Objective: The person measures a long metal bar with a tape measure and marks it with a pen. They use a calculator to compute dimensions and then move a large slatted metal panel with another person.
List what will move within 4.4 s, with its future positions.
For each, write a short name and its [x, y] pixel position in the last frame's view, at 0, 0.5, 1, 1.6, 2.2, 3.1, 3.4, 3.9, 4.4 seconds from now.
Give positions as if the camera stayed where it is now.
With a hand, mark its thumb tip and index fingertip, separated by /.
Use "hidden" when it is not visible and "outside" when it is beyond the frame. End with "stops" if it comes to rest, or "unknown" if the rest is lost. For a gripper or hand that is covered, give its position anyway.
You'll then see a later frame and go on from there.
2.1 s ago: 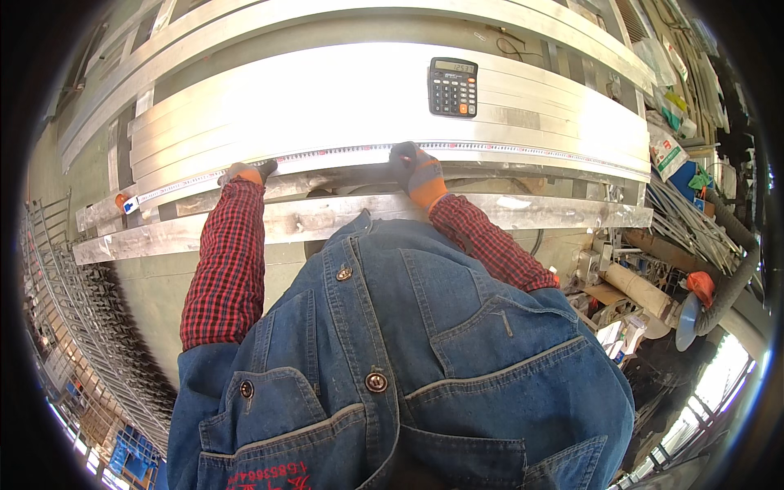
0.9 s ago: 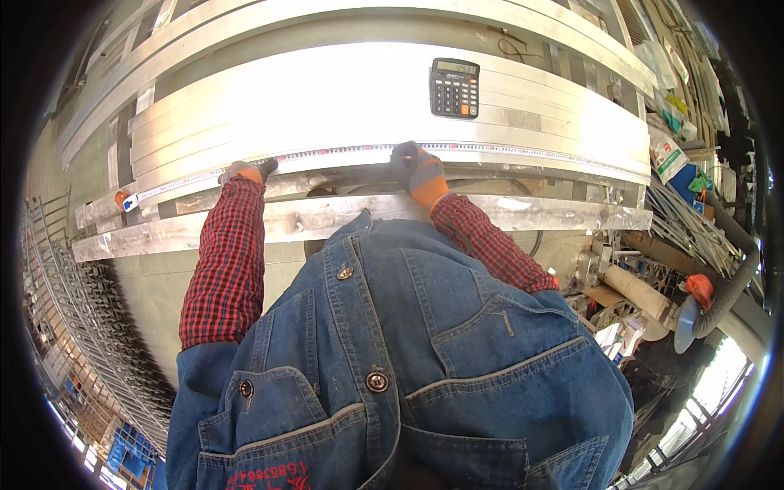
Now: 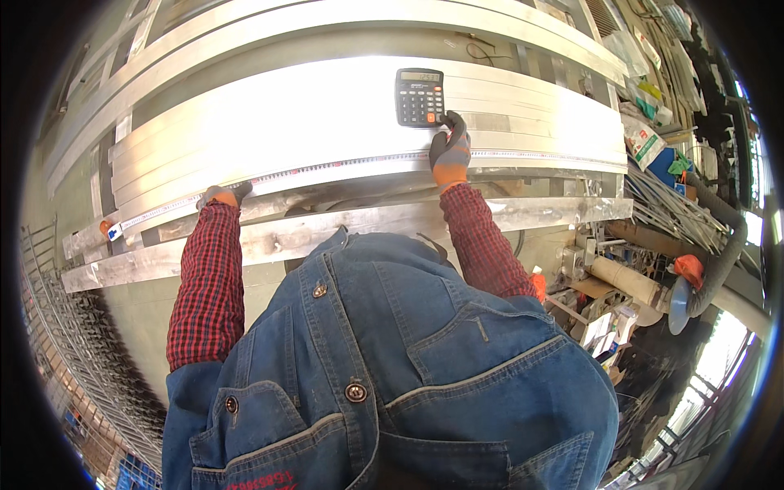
red pen: [448, 132] [429, 143] [377, 171] [353, 172] [347, 176] stops
right hand: [444, 131]/[450, 113] [421, 144]/[422, 133] [363, 167]/[365, 161] [344, 173]/[348, 166] [335, 175]/[338, 170] stops

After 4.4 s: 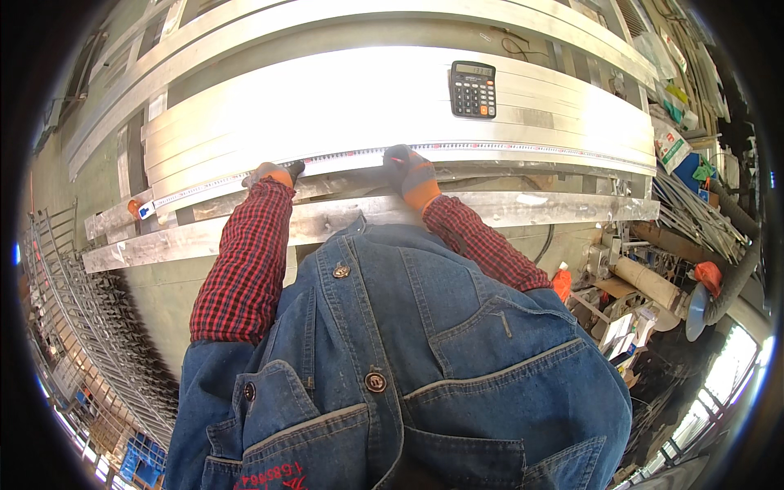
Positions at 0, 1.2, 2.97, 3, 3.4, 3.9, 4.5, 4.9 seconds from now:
black desktop calculator: [473, 89] [473, 89] [470, 89] [469, 88] [438, 91] stops
red pen: [398, 159] [480, 131] [499, 101] [498, 101] [470, 104] [455, 119] hidden hidden
left hand: [302, 165]/[274, 180] [301, 165]/[273, 176] [300, 164]/[270, 175] [300, 163]/[270, 176] [301, 162]/[272, 174] [304, 155]/[270, 151] [297, 163]/[268, 171] [294, 164]/[267, 169]
right hand: [387, 161]/[391, 154] [473, 125]/[476, 114] [446, 109]/[496, 99] [445, 108]/[494, 99] [432, 117]/[463, 100] [442, 123]/[457, 108] [432, 128]/[437, 112] [432, 121]/[438, 114]

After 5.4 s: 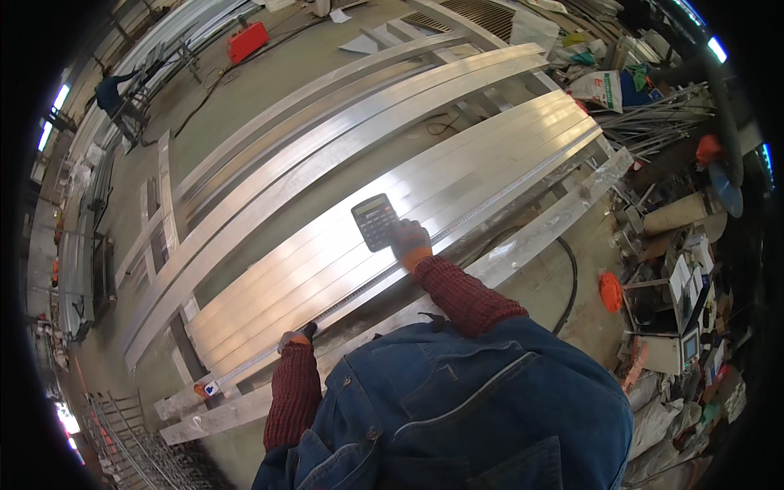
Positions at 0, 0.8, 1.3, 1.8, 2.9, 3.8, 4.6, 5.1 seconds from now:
black desktop calculator: [377, 222] [377, 222] [377, 222] [377, 222] [377, 222] [384, 221] [347, 258] [342, 304]
red pen: hidden [411, 215] [410, 214] [410, 215] [413, 206] [399, 186] [382, 217] [368, 255]
left hand: [314, 326]/[298, 338] [315, 326]/[298, 338] [315, 324]/[299, 338] [316, 325]/[298, 338] [316, 325]/[300, 340] [318, 327]/[302, 342] [301, 296]/[333, 283] [313, 316]/[342, 301]
right hand: [392, 235]/[395, 227] [399, 223]/[402, 219] [395, 231]/[399, 220] [404, 220]/[401, 219] [404, 213]/[406, 209] [387, 196]/[390, 194] [370, 227]/[368, 223] [355, 268]/[354, 262]

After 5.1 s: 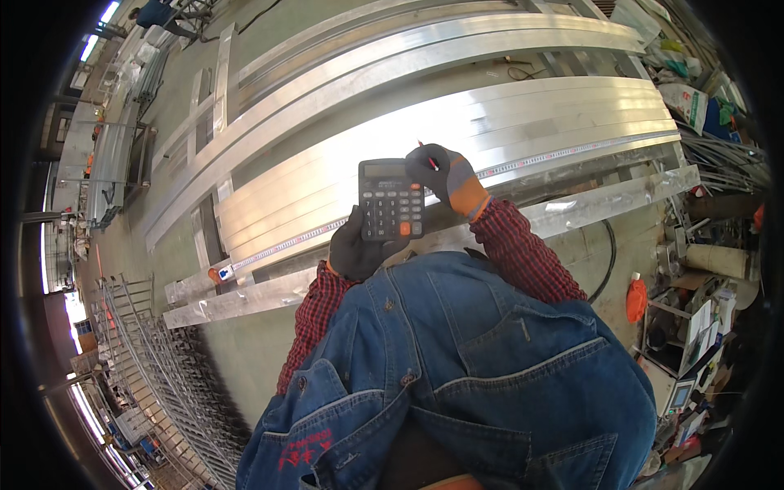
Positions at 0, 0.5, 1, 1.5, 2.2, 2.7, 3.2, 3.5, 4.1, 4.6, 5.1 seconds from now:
black desktop calculator: [391, 200] [376, 192] [366, 169] [366, 166] [370, 163] [367, 163] [366, 164] [371, 164] [366, 161] [382, 166] [371, 165]
red pen: [430, 159] [454, 128] [419, 210] [412, 200] [428, 164] [424, 173] [413, 195] [406, 191] [411, 196] [402, 187] [420, 174]
left hand: [355, 206]/[389, 199] [339, 205]/[374, 190] [336, 190]/[365, 167] [343, 186]/[368, 165] [345, 180]/[371, 161] [348, 183]/[369, 163] [342, 180]/[368, 158] [370, 189]/[373, 168] [359, 182]/[372, 158] [390, 197]/[386, 173] [354, 184]/[373, 167]
right hand: [413, 168]/[412, 163] [448, 138]/[437, 128] [405, 219]/[388, 202] [406, 213]/[387, 195] [417, 175]/[406, 159] [414, 184]/[404, 173] [402, 202]/[390, 188] [397, 204]/[382, 189] [400, 202]/[388, 189] [397, 198]/[381, 187] [405, 184]/[401, 170]

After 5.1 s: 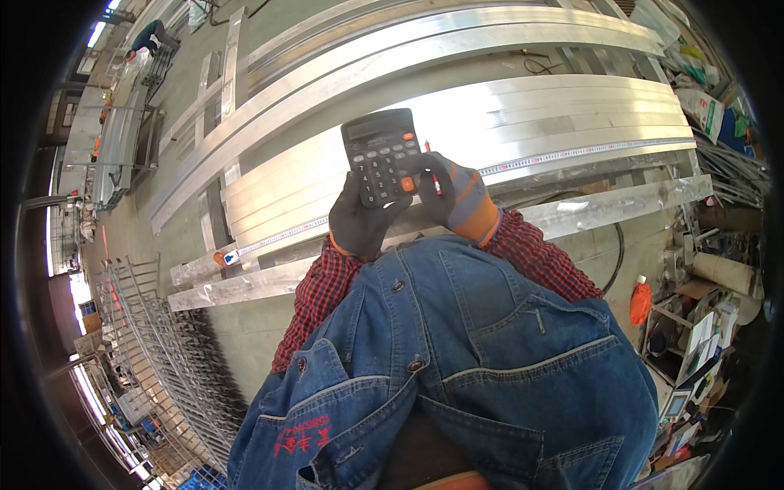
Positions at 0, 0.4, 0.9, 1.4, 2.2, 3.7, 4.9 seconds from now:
left hand: [364, 176]/[384, 158] [343, 176]/[370, 156] [346, 176]/[373, 157] [354, 178]/[376, 157] [342, 174]/[372, 153] stops
right hand: [417, 179]/[413, 164] [421, 173]/[428, 158] [420, 174]/[426, 160] [419, 176]/[424, 162] [417, 177]/[420, 161] stops

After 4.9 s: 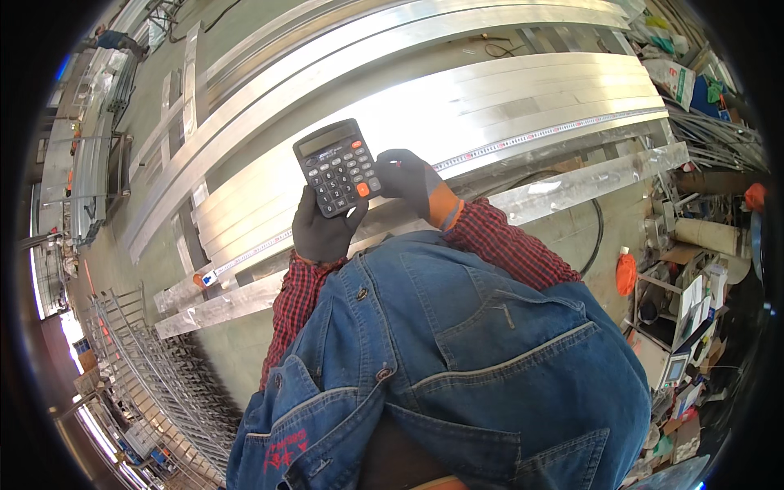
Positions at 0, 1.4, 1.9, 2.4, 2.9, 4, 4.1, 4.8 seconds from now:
black desktop calculator: [337, 168] [350, 141] stops
red pen: [396, 163] [425, 185] [390, 161] [382, 147] [381, 150] [380, 188] stops
left hand: [303, 186]/[333, 168] [360, 165]/[359, 154] [325, 220]/[286, 195] [320, 228]/[284, 203] [304, 221]/[279, 206] [323, 225]/[274, 205] stops
right hand: [376, 174]/[376, 161] [411, 196]/[418, 177] [392, 176]/[382, 158] [386, 170]/[379, 162] [385, 170]/[381, 163] [386, 213]/[375, 198] stops

